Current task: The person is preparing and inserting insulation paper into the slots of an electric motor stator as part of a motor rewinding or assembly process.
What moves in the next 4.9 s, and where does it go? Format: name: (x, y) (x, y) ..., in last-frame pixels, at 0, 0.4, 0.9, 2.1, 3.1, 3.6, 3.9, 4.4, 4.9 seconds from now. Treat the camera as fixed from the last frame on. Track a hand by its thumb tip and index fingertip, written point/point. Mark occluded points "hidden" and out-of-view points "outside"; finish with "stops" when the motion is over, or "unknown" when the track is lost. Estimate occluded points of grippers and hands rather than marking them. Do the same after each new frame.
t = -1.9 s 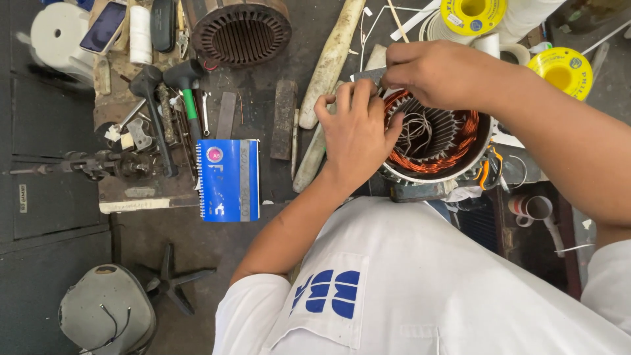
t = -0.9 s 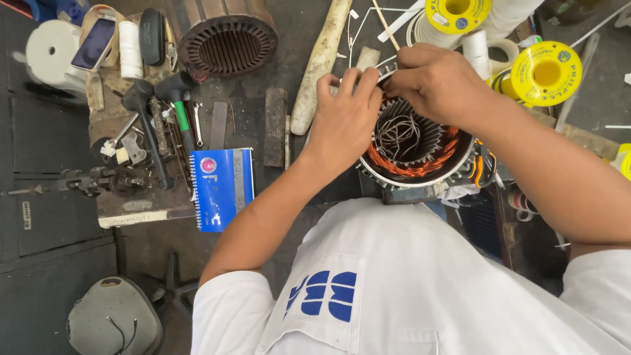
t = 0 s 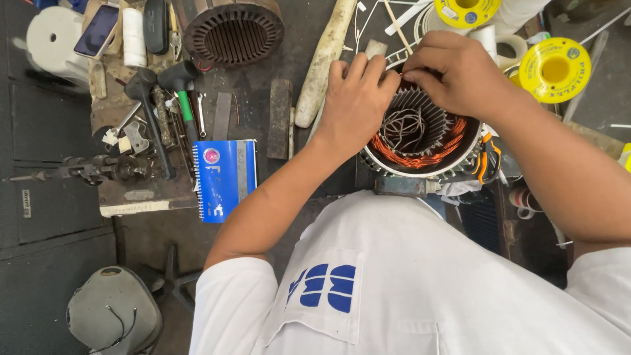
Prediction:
green finned motor stator with copper windings: (419, 126) (422, 124) (417, 125) (415, 112) (415, 108) (417, 106) (416, 113) (423, 124) (424, 122)
left hand: (374, 84)/(389, 79) (369, 81)/(383, 81) (377, 78)/(384, 77) (386, 68)/(399, 59) (413, 65)/(428, 49) (401, 74)/(424, 50) (377, 97)/(387, 61) (373, 90)/(374, 74) (376, 95)/(368, 88)
right hand: (406, 73)/(406, 71) (406, 75)/(411, 78) (398, 73)/(398, 69) (425, 55)/(423, 55) (443, 64)/(449, 64) (440, 66)/(445, 59) (438, 45)/(436, 23) (389, 94)/(376, 66) (383, 94)/(374, 75)

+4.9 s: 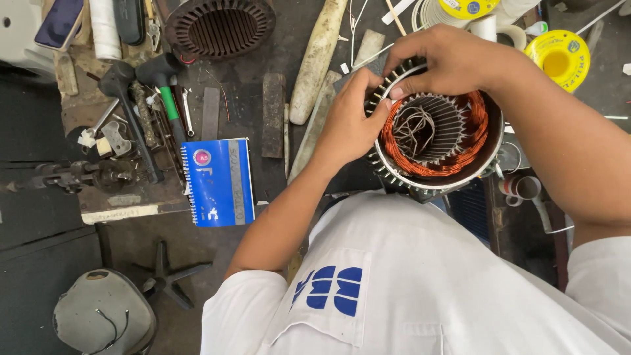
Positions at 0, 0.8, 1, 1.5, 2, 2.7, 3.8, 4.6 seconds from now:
green finned motor stator with copper windings: (436, 126) (433, 128) (429, 127) (421, 117) (410, 116) stops
orange and black scissors: (484, 147) (484, 147) (484, 147) (484, 147) (484, 147) (484, 147) (474, 156) outside
small white insulation paper piece: hidden hidden hidden hidden hidden hidden (582, 116) outside
left hand: (388, 99)/(379, 91) (391, 96)/(386, 82) (391, 90)/(390, 73) (401, 63)/(420, 63) (431, 72)/(431, 58) (624, 158)/outside (581, 122)/(570, 94) outside
right hand: (393, 97)/(383, 76) (399, 76)/(390, 66) (410, 57)/(399, 59) (502, 54)/(499, 44) (520, 156)/(515, 152) (608, 159)/(611, 144) (465, 161)/(478, 155) (624, 195)/(608, 166)

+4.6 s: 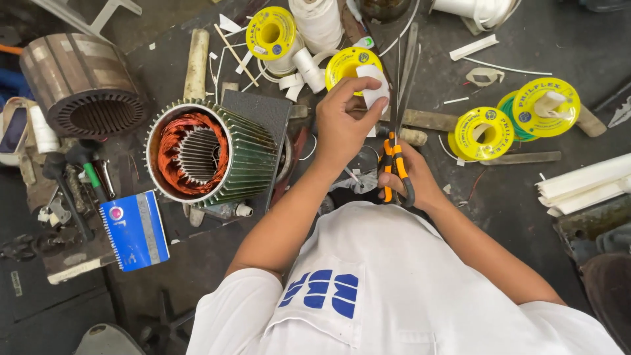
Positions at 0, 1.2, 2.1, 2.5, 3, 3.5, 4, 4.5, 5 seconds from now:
small white insulation paper piece: (374, 87) (373, 100) (374, 92) (367, 90) (368, 91) (367, 91) (370, 99) (374, 104) (377, 105)
left hand: (383, 98)/(376, 86) (383, 111)/(376, 100) (382, 107)/(376, 88) (374, 107)/(367, 85) (373, 105)/(369, 84) (370, 103)/(369, 84) (374, 111)/(372, 90) (377, 117)/(375, 92) (378, 118)/(381, 91)

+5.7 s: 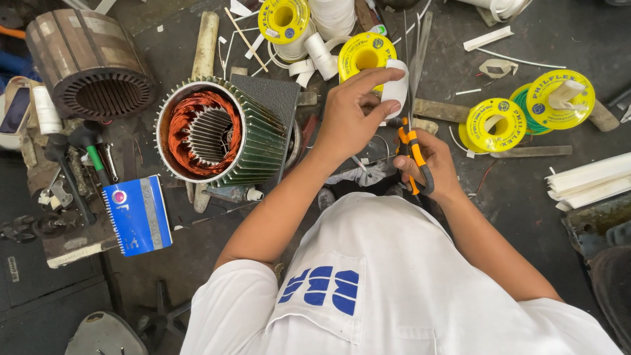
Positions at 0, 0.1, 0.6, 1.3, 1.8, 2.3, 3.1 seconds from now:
orange and black scissors: (409, 135) (408, 136) (406, 139) (370, 145) (346, 124) (352, 130) (352, 130)
small white insulation paper piece: (395, 88) (394, 89) (386, 94) (308, 179) (280, 199) (279, 223) (318, 279)
left hand: (396, 101)/(400, 76) (395, 102)/(399, 77) (384, 110)/(393, 82) (310, 175)/(312, 162) (274, 193)/(277, 190) (272, 224)/(269, 219) (306, 298)/(310, 276)
right hand: (392, 157)/(393, 143) (392, 157)/(393, 144) (390, 163)/(396, 154) (373, 165)/(378, 143) (346, 149)/(349, 120) (320, 172)/(320, 162) (331, 272)/(334, 274)

